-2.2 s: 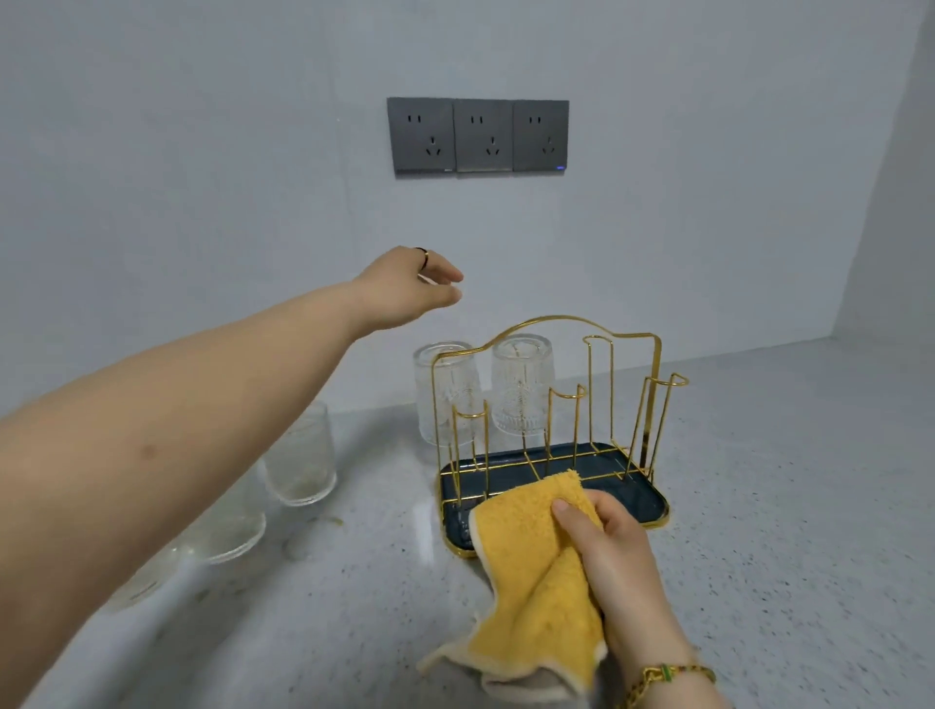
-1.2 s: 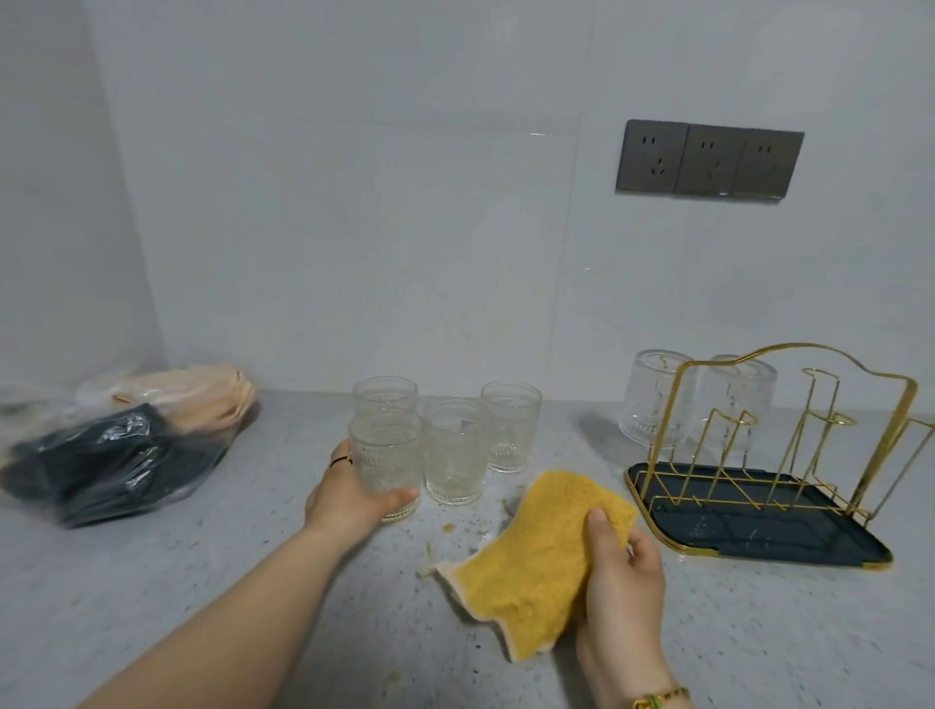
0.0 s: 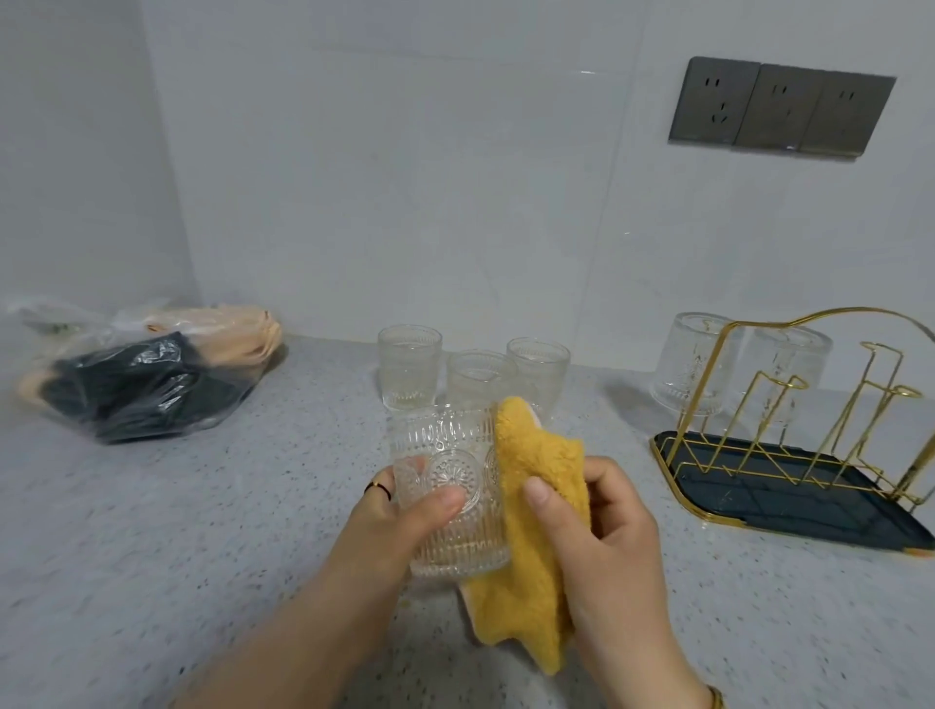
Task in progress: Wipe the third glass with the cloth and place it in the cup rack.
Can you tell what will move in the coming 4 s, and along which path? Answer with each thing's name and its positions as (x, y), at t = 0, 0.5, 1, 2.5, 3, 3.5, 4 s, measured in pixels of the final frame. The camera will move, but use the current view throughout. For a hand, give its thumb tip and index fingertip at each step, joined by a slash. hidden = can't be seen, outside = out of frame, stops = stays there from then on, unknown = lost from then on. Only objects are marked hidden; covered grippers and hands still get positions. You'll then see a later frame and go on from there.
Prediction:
yellow cloth: (532, 534) (523, 547) (529, 550) (481, 591) (528, 551) (520, 558) (502, 602)
clear embossed drinking glass: (450, 490) (456, 485) (465, 491) (438, 465) (473, 477) (461, 468) (433, 448)
left hand: (489, 505)/(459, 462) (478, 507)/(470, 470) (481, 503)/(471, 472) (417, 451)/(446, 471) (523, 528)/(485, 498) (484, 519)/(482, 498) (460, 488)/(453, 472)
right hand: (505, 490)/(528, 484) (499, 478)/(505, 459) (514, 474)/(518, 462) (474, 491)/(487, 494) (529, 490)/(534, 461) (509, 497)/(506, 466) (480, 513)/(481, 504)

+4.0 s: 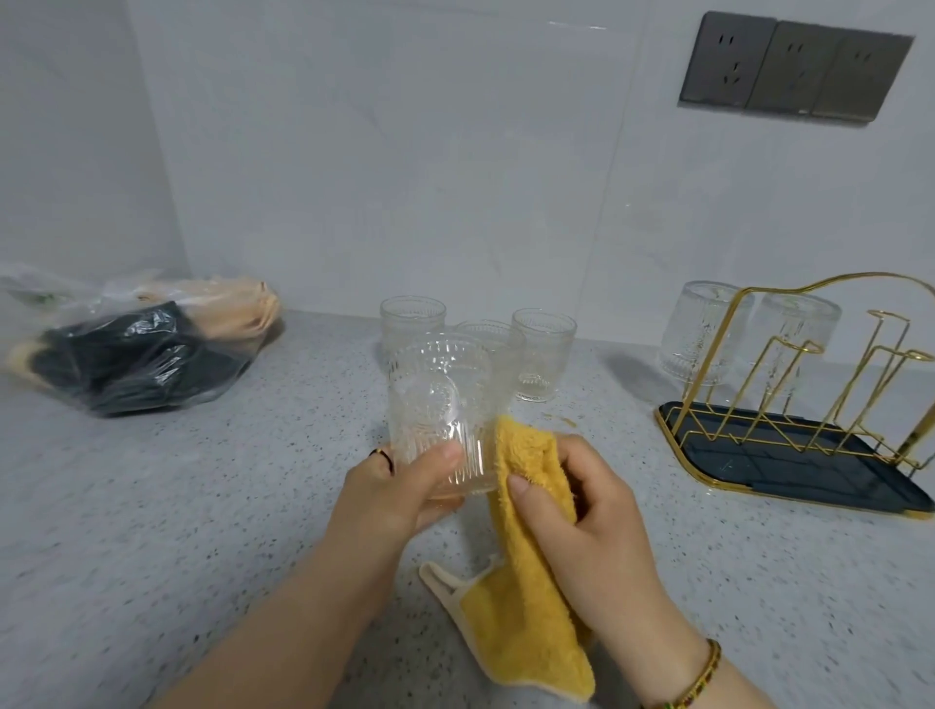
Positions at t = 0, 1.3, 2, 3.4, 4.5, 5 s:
yellow cloth: (526, 563) (512, 500) (524, 532) (512, 525) (519, 576) (540, 540)
clear embossed drinking glass: (443, 417) (454, 430) (458, 429) (445, 418) (425, 401) (474, 441)
left hand: (478, 452)/(465, 440) (500, 456)/(491, 456) (494, 487)/(478, 449) (477, 466)/(480, 457) (455, 462)/(455, 418) (485, 514)/(485, 446)
right hand: (501, 476)/(500, 468) (493, 492)/(499, 457) (514, 481)/(507, 456) (493, 495)/(482, 452) (492, 481)/(481, 491) (536, 433)/(523, 436)

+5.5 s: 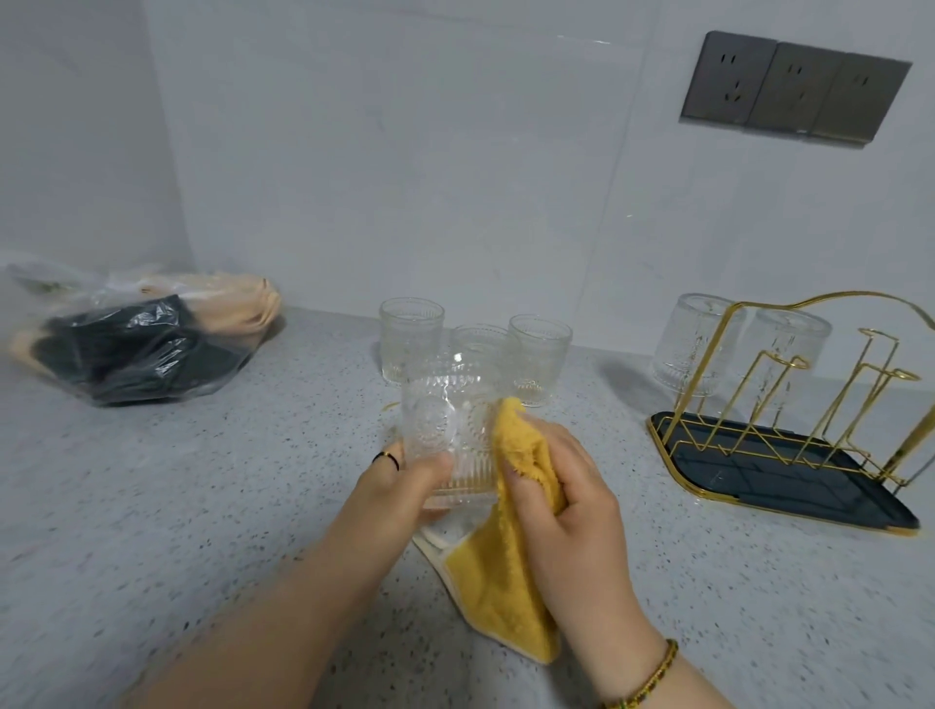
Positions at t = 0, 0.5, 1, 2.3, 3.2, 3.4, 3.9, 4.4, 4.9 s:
yellow cloth: (511, 538) (533, 529) (543, 508) (577, 571) (539, 490) (518, 508) (507, 516) (495, 508) (481, 502)
clear embossed drinking glass: (451, 433) (469, 458) (476, 464) (481, 485) (455, 467) (474, 491) (483, 491) (473, 488) (468, 491)
left hand: (474, 447)/(460, 432) (521, 512)/(488, 467) (501, 535)/(490, 463) (447, 505)/(469, 447) (430, 435)/(452, 432) (442, 461)/(472, 458) (480, 487)/(464, 419) (466, 435)/(470, 447) (453, 447)/(468, 458)
right hand: (505, 469)/(495, 408) (525, 435)/(517, 434) (553, 432)/(551, 444) (526, 461)/(498, 480) (529, 483)/(559, 425) (524, 459)/(541, 449) (488, 499)/(546, 370) (463, 516)/(537, 376) (449, 537)/(525, 383)

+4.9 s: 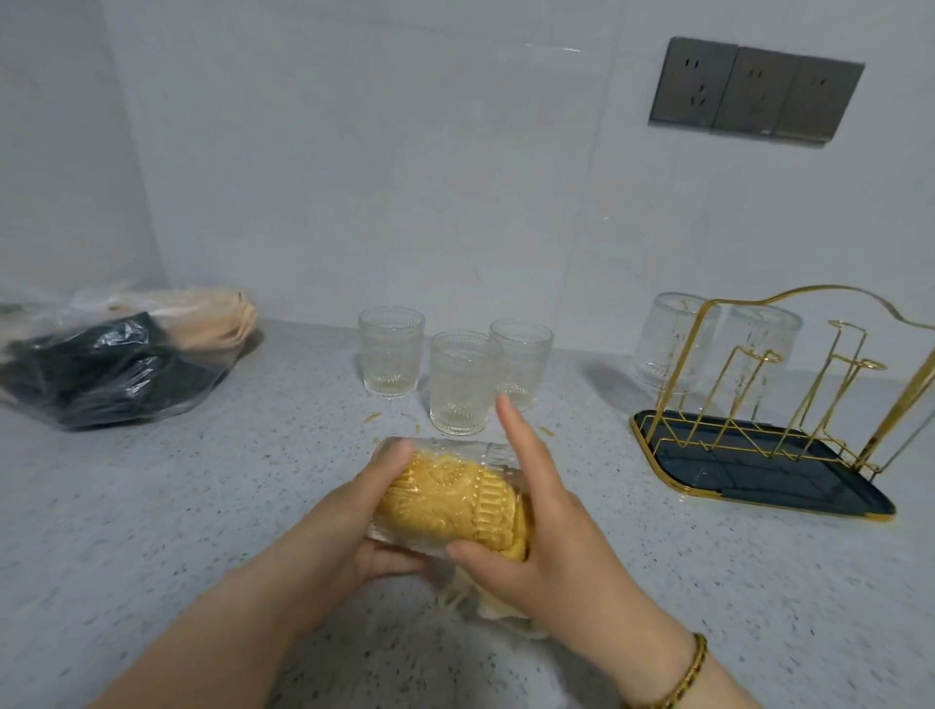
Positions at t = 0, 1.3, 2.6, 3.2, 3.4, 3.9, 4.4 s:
yellow cloth: (460, 512) (465, 546) (480, 498) (506, 494) (450, 568) (487, 522) (509, 509)
clear embossed drinking glass: (450, 500) (440, 497) (389, 417) (401, 431) (398, 429) (388, 421) (390, 420)
left hand: (432, 457)/(450, 466) (434, 522)/(437, 427) (374, 410)/(372, 395) (442, 493)/(417, 417) (449, 466)/(397, 428) (460, 483)/(411, 418) (462, 476)/(414, 419)
right hand: (431, 549)/(499, 388) (444, 511)/(507, 395) (491, 467)/(490, 443) (510, 459)/(507, 425) (447, 506)/(431, 478) (489, 480)/(478, 466) (503, 476)/(531, 483)

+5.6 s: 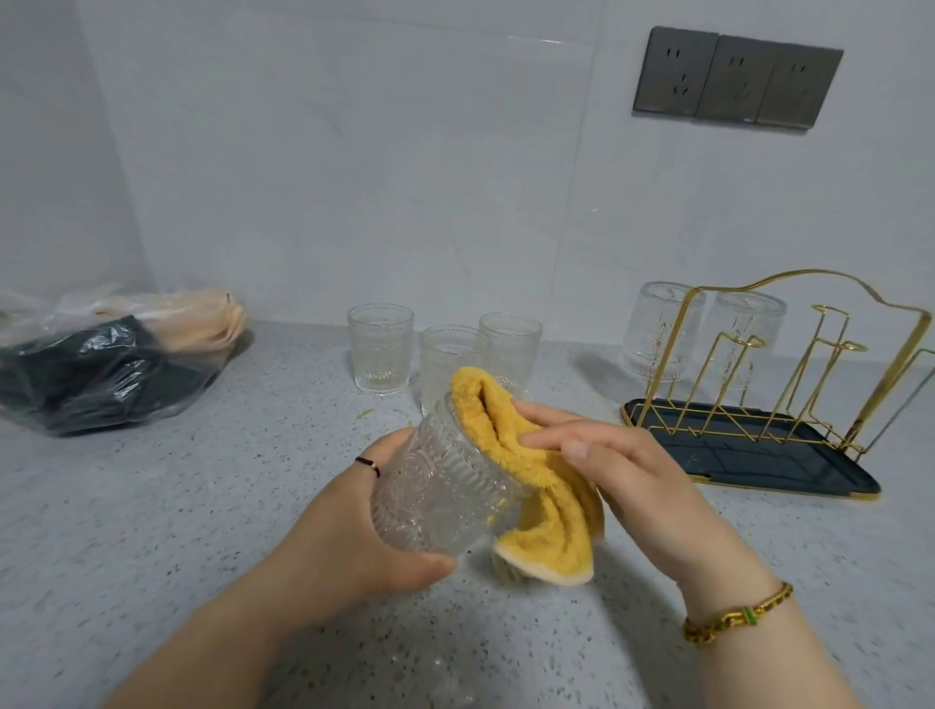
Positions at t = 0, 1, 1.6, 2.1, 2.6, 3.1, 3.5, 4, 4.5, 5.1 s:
yellow cloth: (532, 475) (519, 513) (510, 541) (522, 536) (518, 545) (520, 544) (514, 526) (526, 520) (514, 530) (584, 471)
clear embossed drinking glass: (446, 485) (436, 524) (444, 522) (449, 478) (451, 477) (453, 475) (437, 507) (448, 490) (438, 504) (431, 428)
left hand: (468, 580)/(441, 430) (417, 435)/(446, 512) (408, 439)/(430, 448) (420, 442)/(435, 418) (430, 453)/(436, 440) (425, 454)/(429, 416) (404, 433)/(441, 465) (403, 439)/(465, 480) (402, 442)/(451, 497) (373, 386)/(409, 412)
right hand: (560, 462)/(511, 449) (479, 459)/(495, 427) (479, 473)/(477, 450) (488, 460)/(486, 447) (484, 465)/(483, 457) (484, 460)/(485, 454) (477, 471)/(487, 442) (491, 455)/(504, 434) (478, 471)/(490, 436) (588, 389)/(551, 390)

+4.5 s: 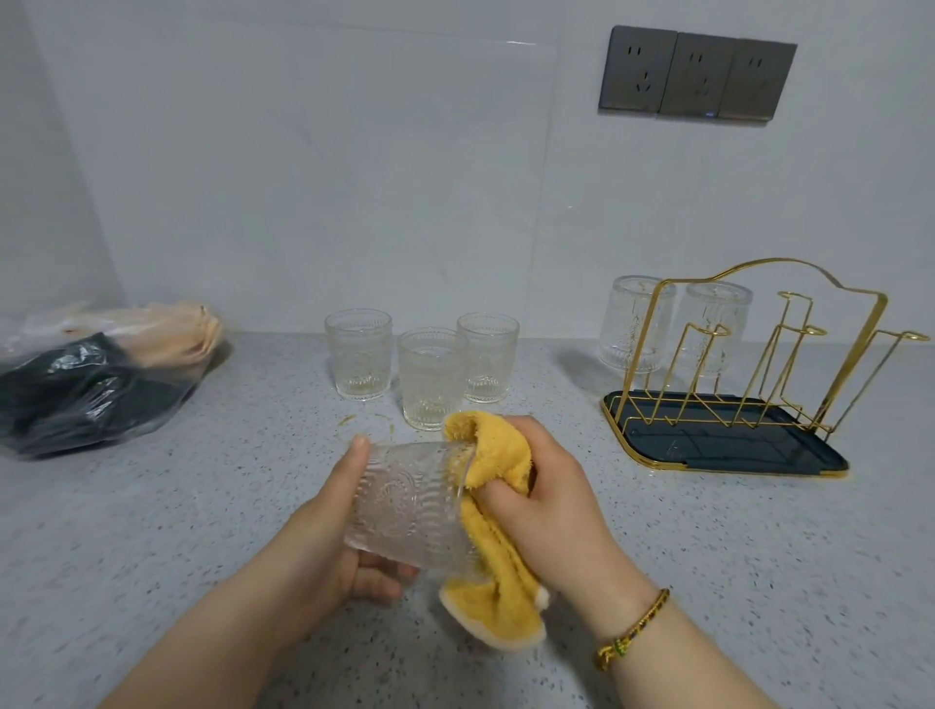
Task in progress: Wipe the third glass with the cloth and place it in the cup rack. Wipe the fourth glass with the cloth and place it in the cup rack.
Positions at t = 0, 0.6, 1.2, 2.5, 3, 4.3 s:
yellow cloth: (492, 526) (558, 465) (805, 481) (796, 461) (791, 460) (520, 456)
clear embossed drinking glass: (413, 506) (400, 431) (582, 306) (801, 307) (788, 331) (839, 289)
left hand: (378, 446)/(431, 497) (342, 393)/(384, 416) (548, 257)/(526, 267) (832, 298)/(806, 263) (798, 315)/(792, 290) (531, 382)/(520, 385)
right hand: (455, 470)/(465, 436) (559, 384)/(525, 387) (832, 394)/(755, 400) (800, 419)/(820, 434) (798, 416)/(797, 413) (541, 415)/(519, 398)

